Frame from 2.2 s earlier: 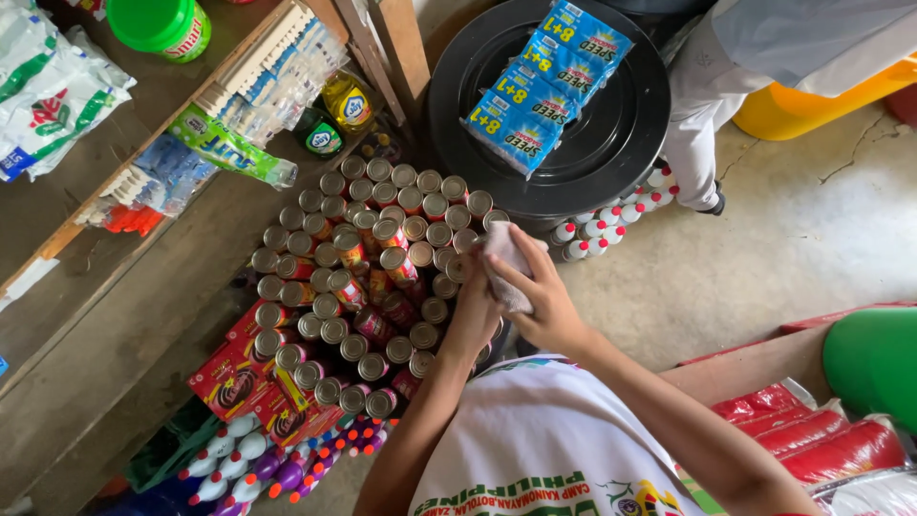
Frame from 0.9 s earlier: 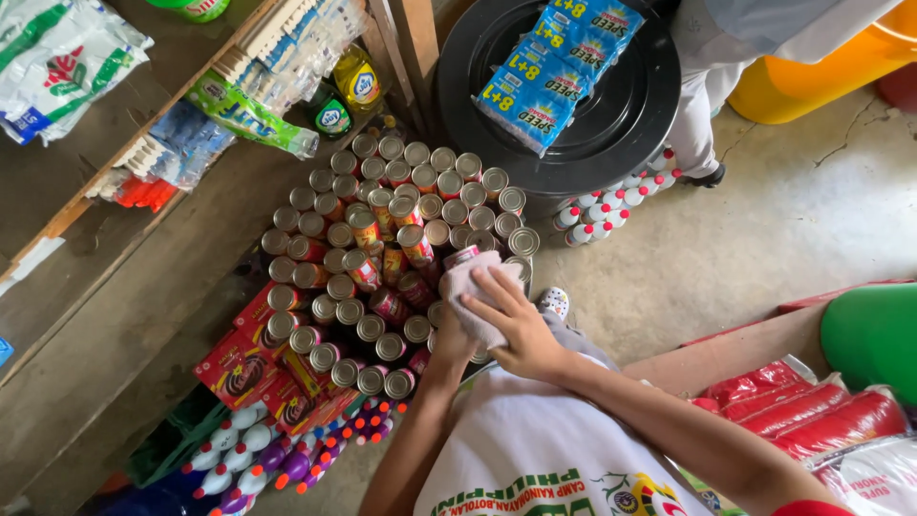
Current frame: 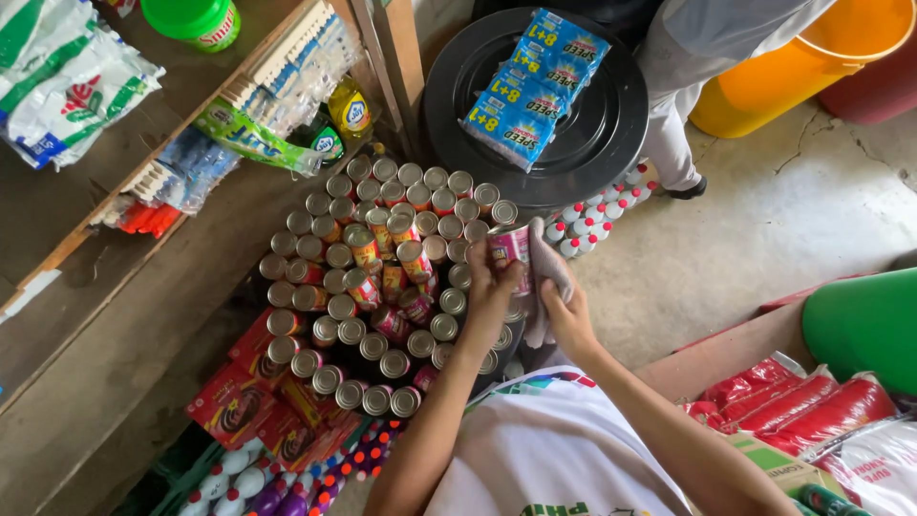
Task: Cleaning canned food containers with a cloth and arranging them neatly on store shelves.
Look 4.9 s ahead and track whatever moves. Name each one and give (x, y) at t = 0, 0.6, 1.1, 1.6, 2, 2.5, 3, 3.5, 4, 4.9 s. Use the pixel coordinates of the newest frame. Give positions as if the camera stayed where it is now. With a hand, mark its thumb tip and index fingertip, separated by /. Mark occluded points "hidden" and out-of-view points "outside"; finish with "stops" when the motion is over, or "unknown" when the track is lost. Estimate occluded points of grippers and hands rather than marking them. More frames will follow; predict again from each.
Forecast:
pale lilac cloth: (546, 275) (530, 271) (520, 253) (512, 290) (512, 290) (512, 290) (512, 290) (512, 290) hidden hidden
pink Bongga can: (512, 261) (483, 233) (469, 227) (551, 243) (538, 249) (491, 306) (370, 419) outside outside outside
left hand: (518, 262)/(493, 238) (509, 254)/(468, 219) (484, 234)/(444, 215) (508, 242)/(549, 220) (537, 272)/(526, 256) (479, 339)/(507, 306) (374, 450)/(398, 400) outside outside outside
right hand: (545, 279)/(543, 247) (528, 230)/(514, 226) (517, 316)/(490, 270) (562, 206)/(516, 213) (546, 232)/(517, 211) (495, 297)/(450, 274) (348, 410)/(317, 393) outside outside outside

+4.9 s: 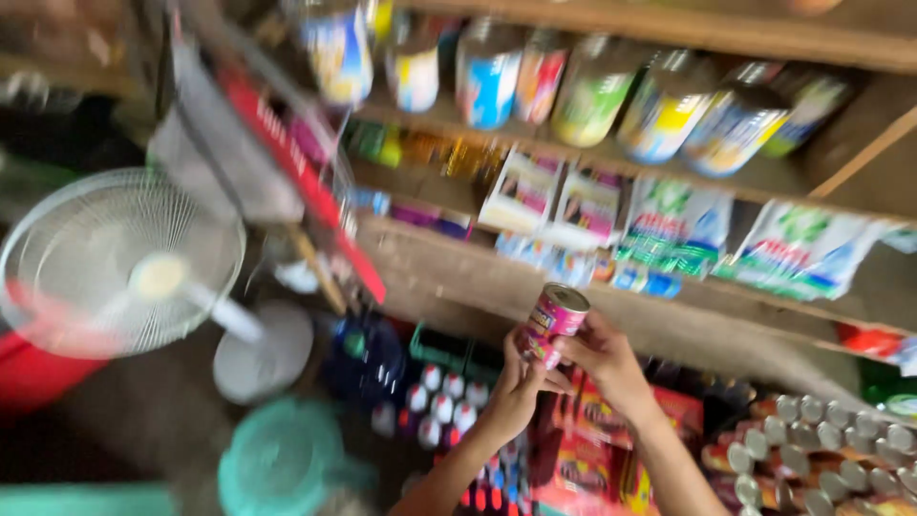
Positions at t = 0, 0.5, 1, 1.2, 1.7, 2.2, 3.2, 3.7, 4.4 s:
pink Bongga can: (552, 325) outside outside outside outside outside outside stops
left hand: (536, 354)/(529, 324) (630, 152)/(619, 98) (619, 156)/(606, 106) (614, 161)/(604, 115) (606, 156)/(597, 116) (605, 156)/(597, 117) stops
right hand: (561, 341)/(557, 312) outside unknown

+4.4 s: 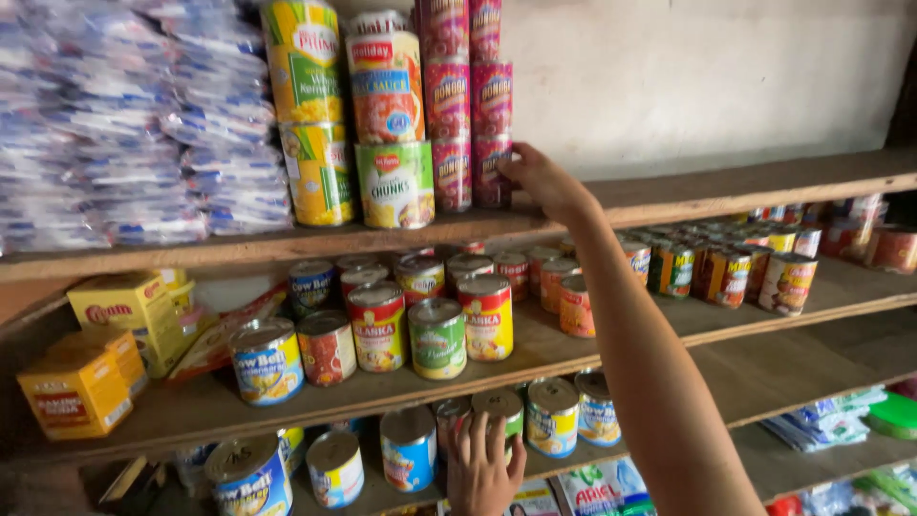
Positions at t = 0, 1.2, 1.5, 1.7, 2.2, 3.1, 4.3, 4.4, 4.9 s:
left hand: (516, 438)/(498, 415) (525, 427)/(504, 405) (526, 419)/(510, 406) (566, 463)/(555, 451) outside outside outside outside outside
right hand: (499, 158)/(492, 150) (564, 254)/(600, 192) outside outside outside outside outside outside outside

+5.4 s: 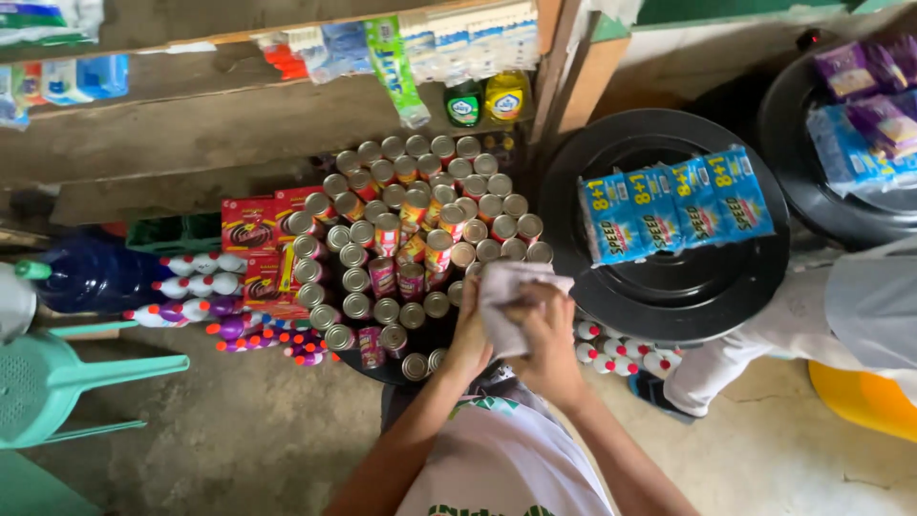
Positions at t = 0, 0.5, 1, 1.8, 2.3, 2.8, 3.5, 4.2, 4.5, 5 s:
pale lilac cloth: (512, 301) (456, 299) (441, 254) (507, 266) (541, 273) (566, 264) (587, 264) (581, 258) (581, 269) (597, 272)
pink Bongga can: (494, 304) (471, 264) (456, 216) (527, 233) (553, 245) (543, 268) (558, 280) (550, 249) stops
left hand: (496, 298)/(482, 268) (459, 281)/(482, 267) (470, 251)/(486, 232) (499, 226)/(544, 239) (527, 230)/(565, 246) (550, 307)/(567, 257) (553, 298)/(575, 271) (548, 256)/(574, 249) (538, 242)/(566, 252) (535, 252)/(565, 251)
right hand: (496, 339)/(511, 301) (460, 326)/(460, 276) (446, 286)/(437, 240) (493, 310)/(507, 256) (509, 300)/(553, 257) (535, 300)/(564, 254) (563, 288)/(575, 253) (549, 293)/(581, 244) (550, 304)/(576, 253) (579, 285)/(601, 250)

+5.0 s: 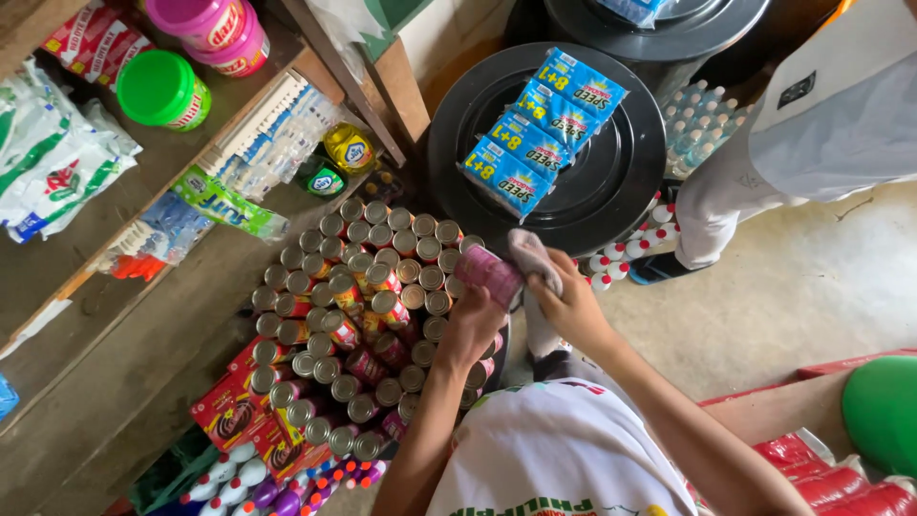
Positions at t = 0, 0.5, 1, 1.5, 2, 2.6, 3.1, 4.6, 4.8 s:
pale lilac cloth: (536, 272) (516, 278) (516, 261) (507, 266) (501, 270) (491, 286) (488, 282) (528, 251) (514, 298)
pink Bongga can: (489, 274) (488, 290) (493, 293) (487, 309) (478, 313) (474, 316) (470, 309) (443, 373) (435, 375)
left hand: (476, 287)/(500, 263) (468, 285)/(491, 267) (456, 281)/(491, 266) (460, 293)/(487, 283) (450, 298)/(479, 290) (485, 310)/(484, 283) (456, 291)/(487, 267) (428, 352)/(458, 349) (420, 352)/(447, 349)
right hand: (531, 290)/(526, 248) (503, 288)/(499, 240) (511, 277)/(504, 251) (500, 291)/(497, 258) (484, 305)/(484, 263) (477, 328)/(466, 284) (476, 342)/(453, 312) (530, 290)/(509, 262) (509, 338)/(469, 321)

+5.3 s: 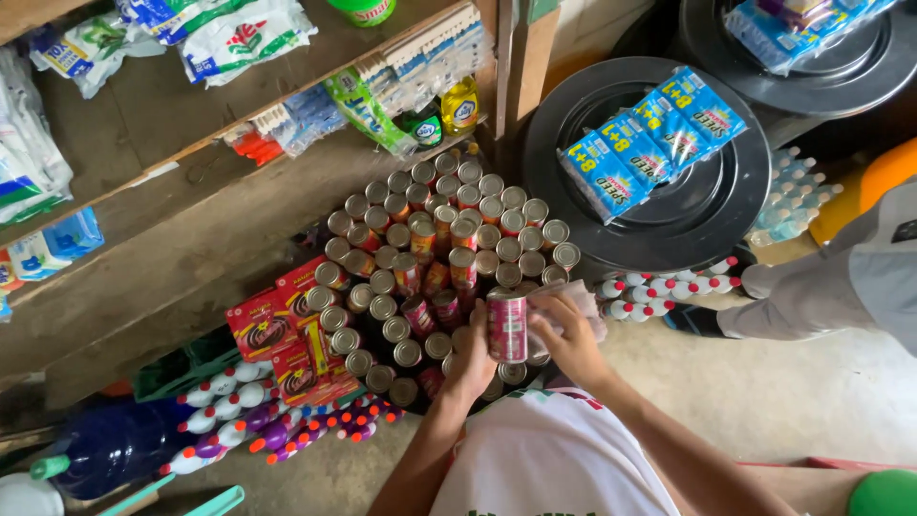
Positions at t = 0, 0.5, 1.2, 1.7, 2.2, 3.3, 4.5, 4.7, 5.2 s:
pink Bongga can: (507, 325) (547, 276) (458, 340) (298, 432) outside outside outside outside outside
left hand: (476, 304)/(502, 307) (548, 322)/(517, 283) (482, 370)/(446, 350) (327, 454)/(307, 431) outside outside outside outside outside
right hand: (531, 321)/(531, 300) (560, 277)/(544, 261) (468, 347)/(457, 317) (299, 434)/(294, 408) outside outside outside outside outside

